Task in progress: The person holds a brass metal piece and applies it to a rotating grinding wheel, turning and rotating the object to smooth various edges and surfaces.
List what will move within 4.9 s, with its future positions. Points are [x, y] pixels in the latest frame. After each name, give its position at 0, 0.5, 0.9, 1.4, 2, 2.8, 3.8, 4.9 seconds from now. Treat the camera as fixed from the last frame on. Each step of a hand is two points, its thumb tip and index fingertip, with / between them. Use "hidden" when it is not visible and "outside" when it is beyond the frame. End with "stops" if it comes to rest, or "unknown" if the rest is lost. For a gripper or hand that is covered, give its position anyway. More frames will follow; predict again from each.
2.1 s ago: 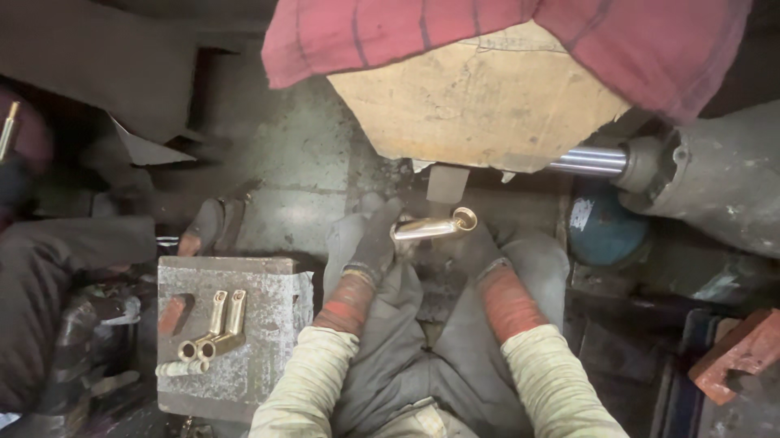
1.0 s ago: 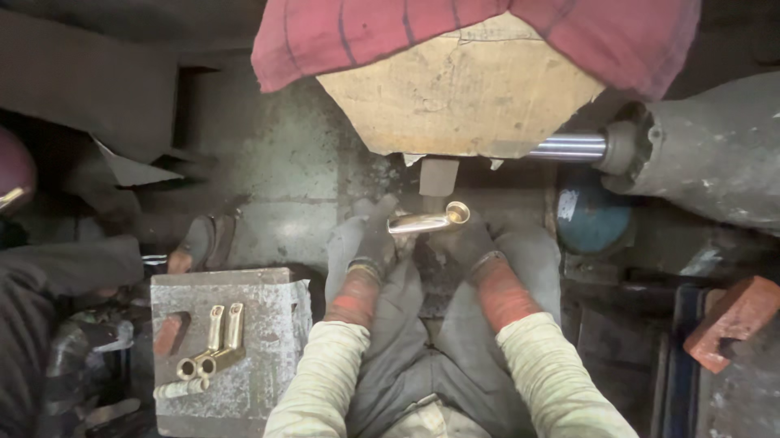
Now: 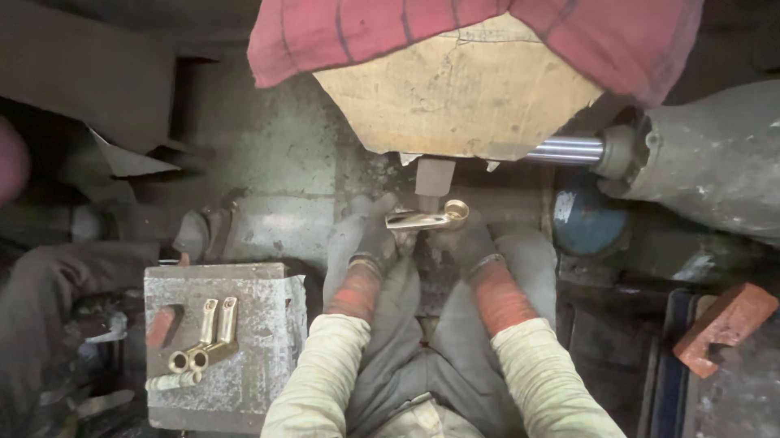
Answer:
brass faucet body with angled spout: [430, 220] [423, 225] [422, 226] [427, 222] [466, 247] [463, 356] [452, 254] [441, 216]
left hand: [386, 200]/[401, 211] [379, 203]/[396, 213] [379, 205]/[397, 219] [383, 200]/[400, 216] [404, 194]/[439, 225] [462, 235]/[486, 277] [411, 228]/[421, 235] [400, 191]/[413, 208]
right hand: [430, 240]/[435, 220] [421, 241]/[424, 228] [421, 238]/[423, 226] [429, 242]/[432, 219] [469, 298]/[477, 260] [442, 385]/[463, 365] [455, 284]/[456, 245] [434, 234]/[437, 225]

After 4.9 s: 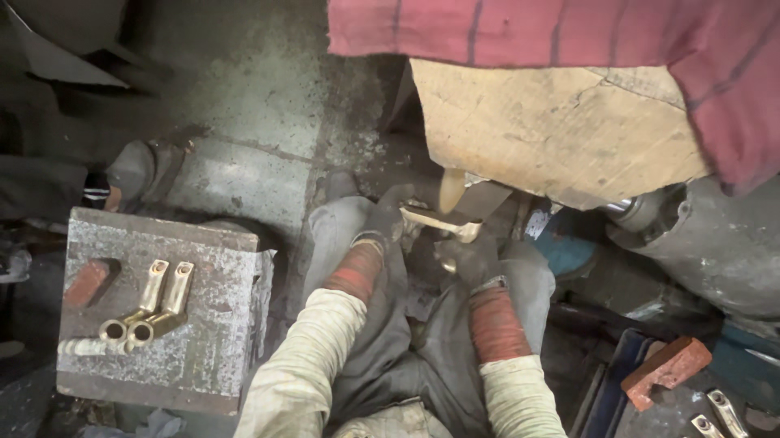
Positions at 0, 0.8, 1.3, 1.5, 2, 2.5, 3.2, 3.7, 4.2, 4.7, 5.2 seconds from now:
brass faucet body with angled spout: [447, 225] [477, 247] [469, 259] [464, 240] [453, 223] [469, 230] [456, 269] [447, 246] [438, 238] [462, 253] [463, 251]
left hand: [407, 188]/[416, 210] [423, 193]/[445, 234] [409, 204]/[434, 241] [406, 193]/[428, 223] [395, 182]/[413, 197] [411, 180]/[437, 225] [414, 188]/[451, 226] [410, 191]/[453, 207] [407, 182]/[455, 196] [424, 185]/[464, 206] [431, 183]/[452, 200]
right hand: [441, 244]/[445, 234] [473, 274]/[470, 257] [461, 285]/[477, 253] [459, 267]/[472, 235] [450, 244]/[452, 223] [462, 253]/[464, 238] [436, 325]/[442, 297] [421, 285]/[430, 256] [417, 265]/[423, 239] [435, 278]/[440, 257] [431, 268]/[439, 244]

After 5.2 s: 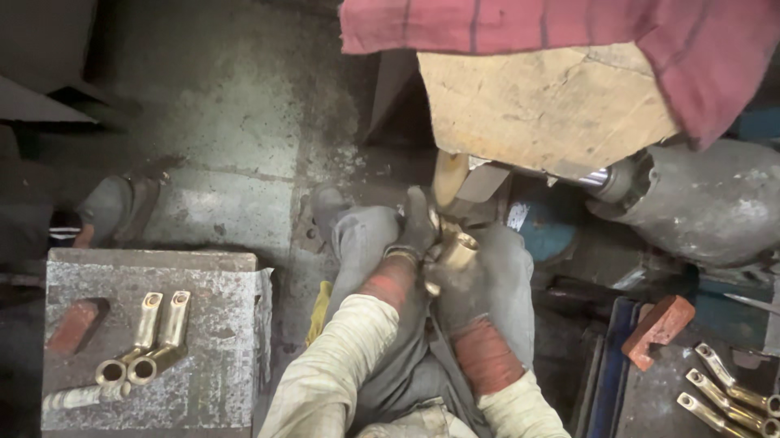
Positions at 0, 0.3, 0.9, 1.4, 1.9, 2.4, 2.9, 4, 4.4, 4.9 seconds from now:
brass faucet body with angled spout: [455, 248] [452, 244] [442, 253] [458, 272] [441, 234] [420, 214] [432, 311] [452, 299] [455, 302] [439, 276]
left hand: [415, 188]/[435, 204] [420, 188]/[433, 201] [375, 185]/[412, 202] [410, 195]/[430, 225] [412, 206]/[421, 220] [384, 241]/[380, 239] [287, 300]/[370, 273] [309, 260]/[374, 250] [326, 247]/[395, 245] [400, 180]/[424, 208]
right hand: [430, 265]/[435, 242] [428, 258]/[434, 237] [432, 297]/[428, 272] [459, 296]/[440, 279] [421, 243]/[421, 217] [386, 247]/[394, 235] [461, 363]/[415, 345] [470, 364]/[429, 331] [461, 374]/[433, 332] [459, 291]/[460, 289]

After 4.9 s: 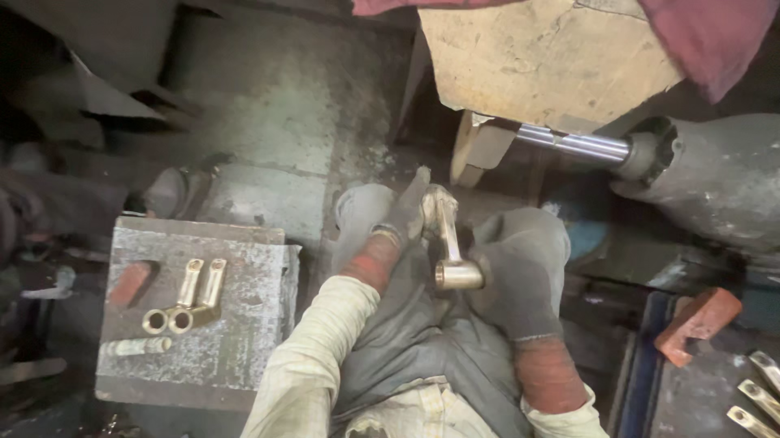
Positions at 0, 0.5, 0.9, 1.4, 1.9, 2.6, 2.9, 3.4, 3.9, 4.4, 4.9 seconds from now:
brass faucet body with angled spout: [453, 255] [461, 238] [461, 221] [455, 256] [444, 284] [449, 282] [450, 277] [465, 244] [463, 230] [466, 227] [450, 253]
left hand: [421, 171]/[444, 198] [429, 186]/[454, 196] [425, 183]/[442, 193] [425, 174]/[453, 205] [423, 180]/[453, 208] [418, 182]/[457, 211] [422, 178]/[457, 210] [437, 175]/[465, 204] [430, 177]/[461, 199] [432, 171]/[466, 193] [398, 170]/[432, 193]
right hand: [465, 255]/[466, 253] [459, 238]/[466, 224] [466, 227]/[467, 213] [452, 297]/[458, 277] [452, 324]/[463, 314] [439, 312]/[450, 293] [439, 309]/[452, 290] [463, 278]/[469, 244] [454, 251]/[460, 222] [458, 251]/[470, 220] [453, 309]/[451, 267]

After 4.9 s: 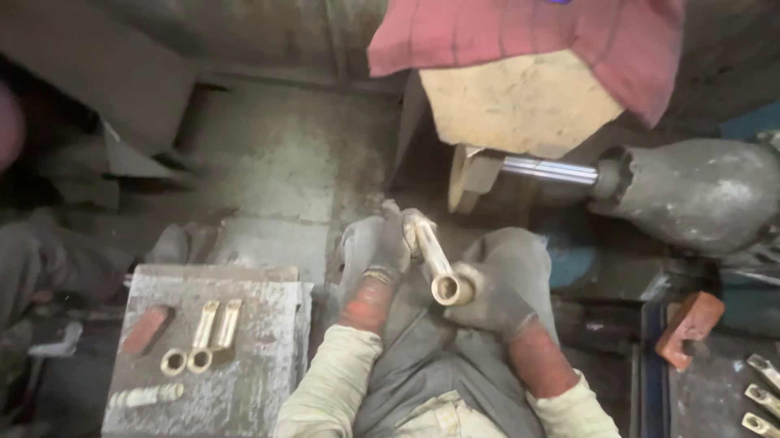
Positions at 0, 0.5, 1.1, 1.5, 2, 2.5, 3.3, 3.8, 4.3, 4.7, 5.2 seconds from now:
brass faucet body with angled spout: [440, 266] [451, 315] [459, 310] [447, 272] [454, 256] [451, 259] [446, 253] [466, 245] [457, 233] [449, 241] [467, 236]
left hand: [390, 198]/[420, 218] [416, 243]/[406, 241] [428, 239]/[415, 240] [414, 214]/[443, 235] [416, 218]/[455, 232] [414, 222]/[444, 235] [414, 217]/[444, 229] [395, 207]/[421, 221] [416, 212]/[424, 221] [408, 221]/[414, 217] [422, 203]/[434, 230]
right hand: [447, 315]/[442, 277] [448, 376]/[437, 330] [448, 371]/[436, 324] [447, 316]/[445, 279] [439, 282]/[442, 260] [430, 267]/[433, 256] [431, 253]/[430, 245] [456, 276]/[461, 265] [457, 257]/[457, 234] [448, 253]/[446, 242] [467, 250]/[461, 251]

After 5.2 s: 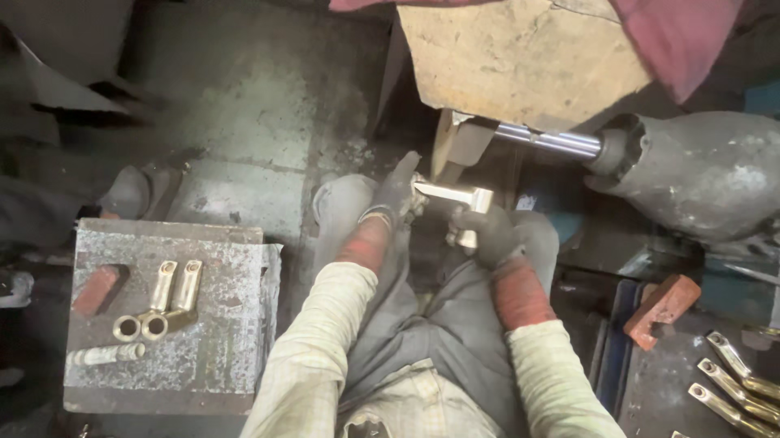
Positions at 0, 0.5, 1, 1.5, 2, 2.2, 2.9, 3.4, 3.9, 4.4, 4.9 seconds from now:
brass faucet body with angled spout: [462, 200] [463, 280] [469, 290] [426, 293] [431, 315] [427, 312] [422, 278] [419, 207] [416, 199] [408, 197] [410, 190]
left hand: [414, 155]/[426, 188] [437, 169]/[454, 193] [418, 269]/[443, 262] [389, 265]/[401, 260] [405, 283]/[413, 276] [407, 275]/[411, 271] [405, 234]/[409, 216] [403, 165]/[408, 172] [403, 159]/[405, 165] stops
right hand: [460, 217]/[454, 217] [461, 324]/[439, 289] [440, 347]/[451, 235] [471, 282]/[482, 236] [528, 261]/[503, 254] [512, 270]/[478, 249] [503, 243]/[483, 229] [498, 166]/[464, 163] [498, 160]/[461, 147] [439, 194]/[474, 177] [478, 159]/[483, 154]

